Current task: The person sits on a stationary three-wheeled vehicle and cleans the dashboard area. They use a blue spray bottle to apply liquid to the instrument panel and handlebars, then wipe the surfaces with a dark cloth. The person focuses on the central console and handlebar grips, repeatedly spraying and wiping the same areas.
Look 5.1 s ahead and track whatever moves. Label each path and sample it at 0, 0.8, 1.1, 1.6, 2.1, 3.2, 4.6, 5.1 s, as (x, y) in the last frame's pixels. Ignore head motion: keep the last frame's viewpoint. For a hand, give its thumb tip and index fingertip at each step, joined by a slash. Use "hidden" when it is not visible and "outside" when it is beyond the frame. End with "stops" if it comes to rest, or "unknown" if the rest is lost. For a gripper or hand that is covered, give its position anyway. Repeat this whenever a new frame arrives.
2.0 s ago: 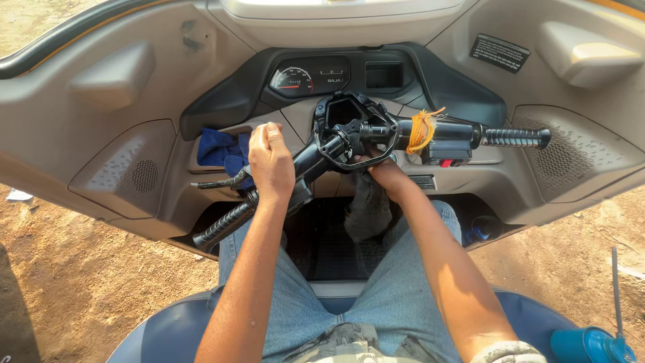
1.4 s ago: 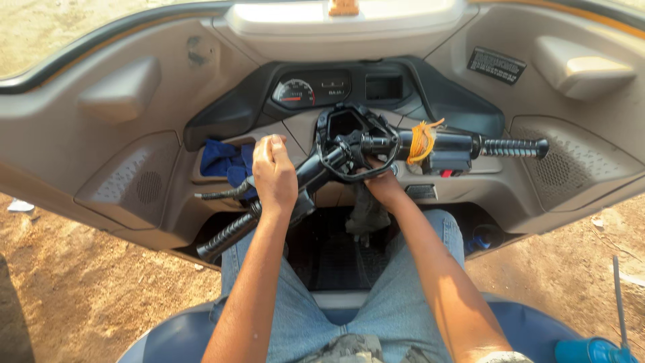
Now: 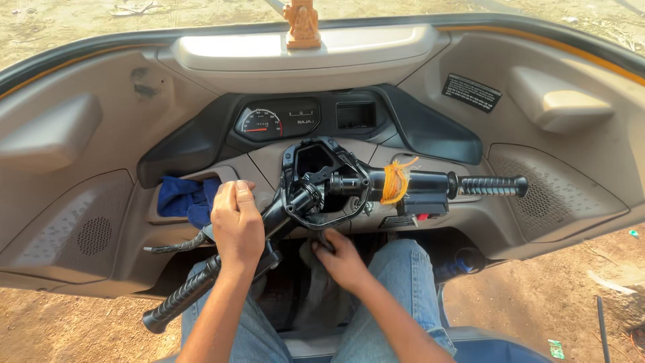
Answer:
dark grey cloth: (321, 282) (407, 256) (485, 157) (475, 173) (472, 172) stops
left hand: (241, 186)/(253, 191) (207, 232)/(199, 204) (211, 279)/(185, 261) (203, 288)/(205, 279) (202, 272)/(195, 274) (214, 290)/(210, 277) (213, 304)/(205, 299) (201, 278)/(195, 252)
right hand: (316, 247)/(315, 236) (422, 241)/(418, 229) (501, 117)/(503, 102) (480, 124)/(477, 115) (477, 126)/(475, 116) (472, 126)/(471, 120) stops

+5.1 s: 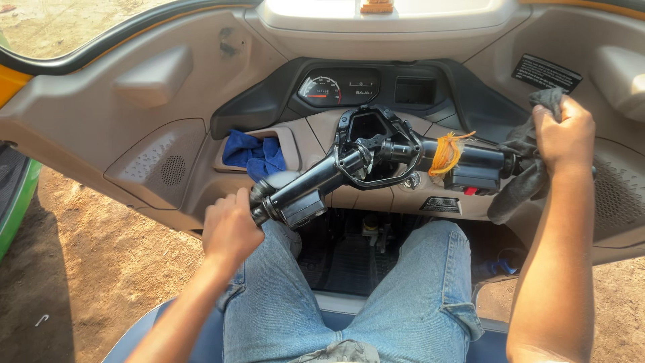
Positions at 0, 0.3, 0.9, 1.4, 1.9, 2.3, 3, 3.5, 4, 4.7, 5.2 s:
dark grey cloth: (525, 161) (522, 161) (536, 152) (376, 180) (455, 182) (362, 210) (508, 154) (489, 169) (490, 169) (481, 169) (473, 170)
black twist grip with clutch lever: (234, 224) (232, 220) (233, 235) (216, 286) (216, 286) (216, 286) (235, 229) (240, 232) (236, 228) (237, 224) (229, 220)
left hand: (248, 220)/(247, 195) (247, 214)/(239, 186) (264, 229)/(268, 208) (205, 185)/(315, 155) (264, 221)/(364, 198) (259, 211)/(339, 165) (271, 224)/(256, 181) (269, 236)/(274, 213) (269, 211)/(254, 207) (255, 228)/(254, 224) (251, 207)/(243, 202)
right hand: (539, 109)/(536, 106) (536, 109)/(535, 106) (576, 102)/(583, 93) (400, 198)/(390, 191) (541, 190)/(494, 148) (371, 206)/(366, 190) (578, 106)/(555, 110) (530, 113)/(520, 122) (530, 113)/(518, 129) (518, 112)/(511, 121) (511, 111)/(512, 119)

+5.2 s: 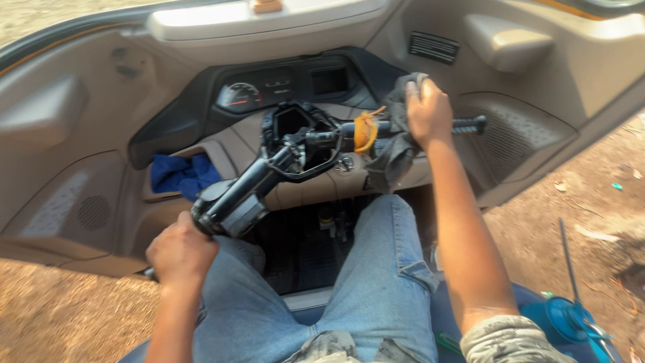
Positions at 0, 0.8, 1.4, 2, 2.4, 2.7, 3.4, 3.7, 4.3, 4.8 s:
dark grey cloth: (396, 141) (400, 139) (404, 141) (401, 142) (403, 143) (402, 143) (403, 145) (402, 143) (400, 146) (361, 220)
left hand: (201, 232)/(191, 230) (205, 225)/(194, 222) (210, 237)/(198, 226) (216, 252)/(214, 245) (212, 227)/(196, 223) (221, 257)/(213, 250) (212, 231)/(203, 230) (216, 255)/(213, 252) (207, 232)/(198, 232) (209, 236)/(199, 231)
right hand: (410, 82)/(414, 89) (413, 81)/(416, 89) (417, 86)/(418, 91) (414, 86)/(417, 91) (416, 87)/(417, 90) (415, 87)/(417, 92) (415, 89)/(417, 93) (414, 88)/(416, 94) (414, 91)/(416, 95) (402, 202)/(385, 200)

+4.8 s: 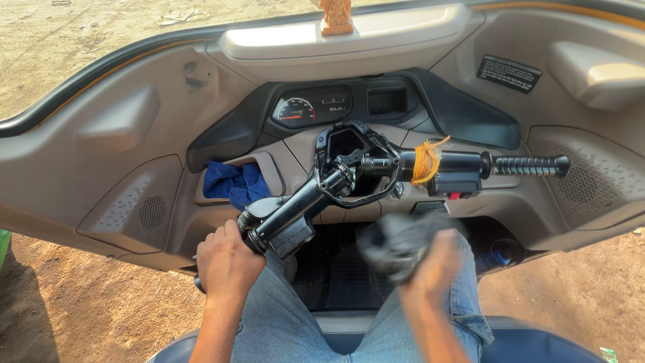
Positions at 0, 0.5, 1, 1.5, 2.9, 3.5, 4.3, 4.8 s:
dark grey cloth: (401, 244) (325, 212) (334, 217) (337, 211) stops
left hand: (247, 242)/(238, 236) (246, 241)/(235, 234) (247, 239)/(234, 236) (249, 255)/(246, 248) (246, 248)/(241, 239) (247, 236)/(238, 235) (247, 237)/(234, 240) (251, 262)/(249, 254)
right hand: (449, 232)/(430, 227) (313, 223)/(325, 204) (364, 206)/(358, 195) (362, 202)/(354, 189) (366, 201)/(358, 189) stops

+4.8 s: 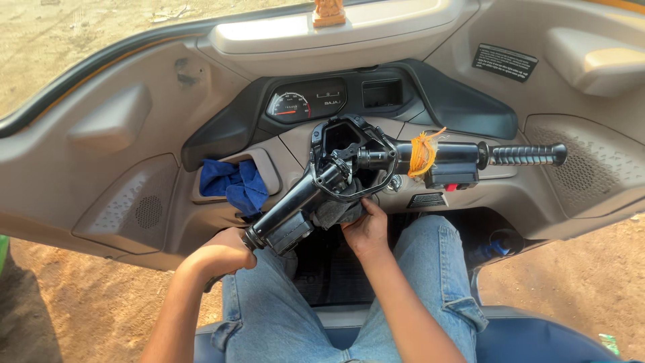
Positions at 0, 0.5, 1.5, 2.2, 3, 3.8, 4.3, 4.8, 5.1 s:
dark grey cloth: (337, 210) (335, 210) (329, 222) (340, 226) (340, 216) (348, 237) (336, 228) (352, 221) (360, 229)
left hand: (247, 263)/(245, 255) (241, 236)/(230, 233) (245, 237)/(232, 227) (244, 235)/(231, 227) (240, 232)/(228, 222) (241, 238)/(229, 224) (246, 236)/(230, 223) (243, 239)/(230, 223) (244, 244)/(229, 225)
right hand: (365, 197)/(357, 187) (362, 197)/(353, 185) (339, 211)/(342, 203) (341, 229)/(345, 209) (337, 213)/(341, 209) (354, 208)/(354, 199) (339, 222)/(344, 210) (355, 220)/(356, 210) (363, 213)/(362, 199)

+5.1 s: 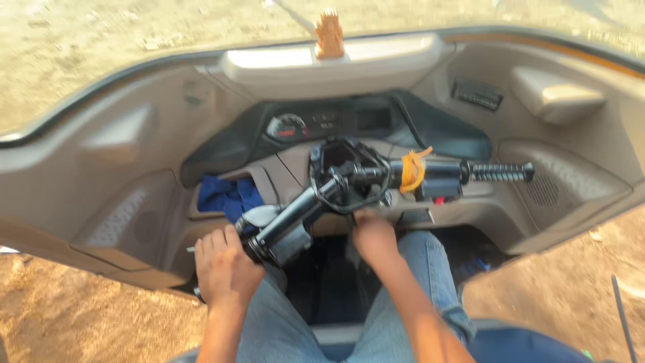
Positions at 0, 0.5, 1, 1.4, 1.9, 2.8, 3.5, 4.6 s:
dark grey cloth: (355, 242) (343, 272) (348, 237) (337, 241) (335, 243) (358, 222) (351, 249) (345, 248)
left hand: (248, 253)/(235, 234) (252, 266)/(231, 225) (255, 261)/(230, 223) (253, 263)/(231, 226) (254, 260)/(231, 225) (253, 258)/(228, 223) (251, 255)/(228, 223) (253, 253)/(229, 223)
right hand: (357, 227)/(356, 214) (345, 258)/(349, 237) (346, 233)/(349, 226) (337, 229)/(337, 227) (337, 231)/(344, 221) (354, 208)/(353, 201) (349, 218)/(346, 206) (348, 209)/(345, 199)

